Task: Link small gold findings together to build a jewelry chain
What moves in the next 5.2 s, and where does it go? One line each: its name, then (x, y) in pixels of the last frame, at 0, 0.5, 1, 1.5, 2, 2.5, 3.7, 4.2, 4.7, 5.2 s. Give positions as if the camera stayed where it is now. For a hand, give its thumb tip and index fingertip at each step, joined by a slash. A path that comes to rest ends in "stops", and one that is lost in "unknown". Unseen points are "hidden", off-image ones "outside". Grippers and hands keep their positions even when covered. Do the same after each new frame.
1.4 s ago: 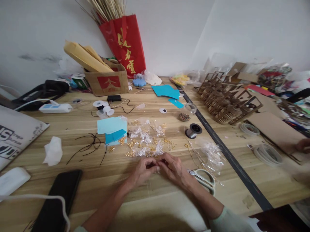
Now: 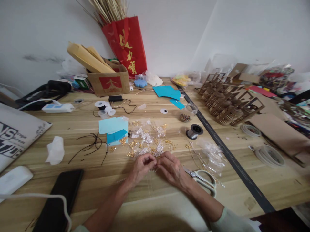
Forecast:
left hand: (158, 162)/(155, 164) (158, 165)/(155, 165) (159, 165)/(156, 166) (159, 165)/(156, 166) (159, 166)/(156, 167) (157, 164)/(154, 165) (153, 166)/(156, 170) (154, 164)/(156, 171) (156, 165)/(159, 170) (158, 164)/(159, 170)
right hand: (159, 165)/(156, 167) (159, 165)/(157, 167) (161, 165)/(158, 165) (160, 164)/(156, 162) (160, 165)/(157, 166) (159, 166)/(157, 167) (159, 172)/(155, 158) (158, 162)/(155, 164) (158, 162)/(157, 166) (158, 162)/(158, 166)

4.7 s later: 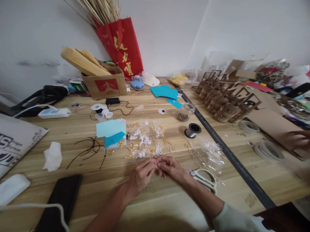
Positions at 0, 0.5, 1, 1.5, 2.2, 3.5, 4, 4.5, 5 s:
left hand: (154, 166)/(158, 171) (157, 166)/(158, 171) (156, 163)/(154, 166) (155, 162)/(154, 165) (155, 167)/(156, 172) (153, 164)/(156, 167) (158, 166)/(155, 169) stops
right hand: (156, 164)/(156, 167) (156, 163)/(157, 167) (157, 163)/(158, 168) (158, 165)/(158, 169) stops

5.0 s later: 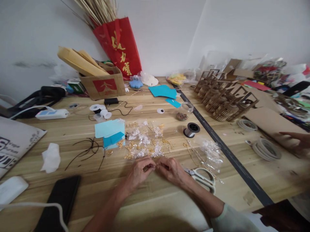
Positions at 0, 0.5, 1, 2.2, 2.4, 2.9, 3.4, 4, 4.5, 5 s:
right hand: (159, 166)/(158, 171) (157, 169)/(155, 172) (157, 169)/(156, 172) (158, 170)/(152, 165) (157, 168)/(152, 167) (156, 166)/(156, 169) (154, 165)/(156, 168) (155, 164)/(156, 167) (156, 163)/(156, 165) (155, 162)/(155, 164)

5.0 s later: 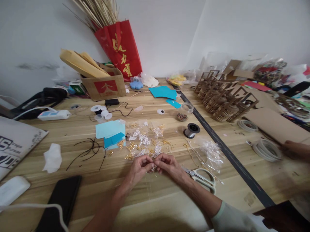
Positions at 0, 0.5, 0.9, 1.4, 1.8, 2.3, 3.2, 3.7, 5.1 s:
right hand: (155, 162)/(155, 165) (155, 163)/(155, 165) (156, 164)/(156, 165) (156, 164)/(156, 165) (155, 165)/(156, 166) (156, 166)/(156, 169) (157, 168)/(156, 170) (157, 169)/(157, 172) (157, 170)/(154, 172)

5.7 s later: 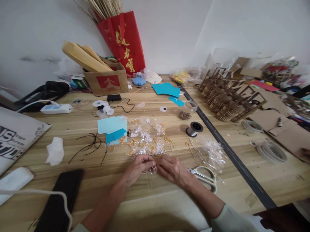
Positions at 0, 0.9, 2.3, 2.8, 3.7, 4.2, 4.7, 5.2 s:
right hand: (158, 168)/(154, 167) (158, 168)/(156, 168) (160, 161)/(160, 165) (158, 163)/(157, 164) (158, 161)/(160, 166) stops

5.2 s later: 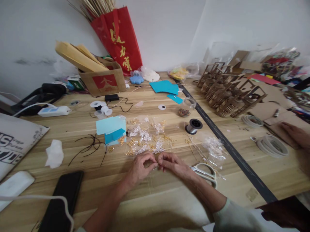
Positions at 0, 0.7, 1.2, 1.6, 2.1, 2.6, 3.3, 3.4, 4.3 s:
small jewelry chain: (156, 168) (155, 166) (154, 167) (152, 165) (152, 164) (152, 164) (152, 163) (151, 163) (154, 164)
left hand: (158, 164)/(156, 167) (155, 161)/(156, 167) (156, 161)/(155, 166) (155, 159)/(154, 162) (153, 157)/(152, 160) (153, 157)/(153, 160) (154, 157)/(153, 159) (153, 157)/(152, 158) (154, 159)/(154, 160)
right hand: (158, 161)/(160, 165) (155, 161)/(158, 165) (157, 158)/(158, 164) (163, 155)/(161, 147) (154, 172)/(154, 165) (158, 165)/(158, 167) (159, 163)/(156, 165) (159, 163)/(157, 165) (162, 164)/(157, 161)

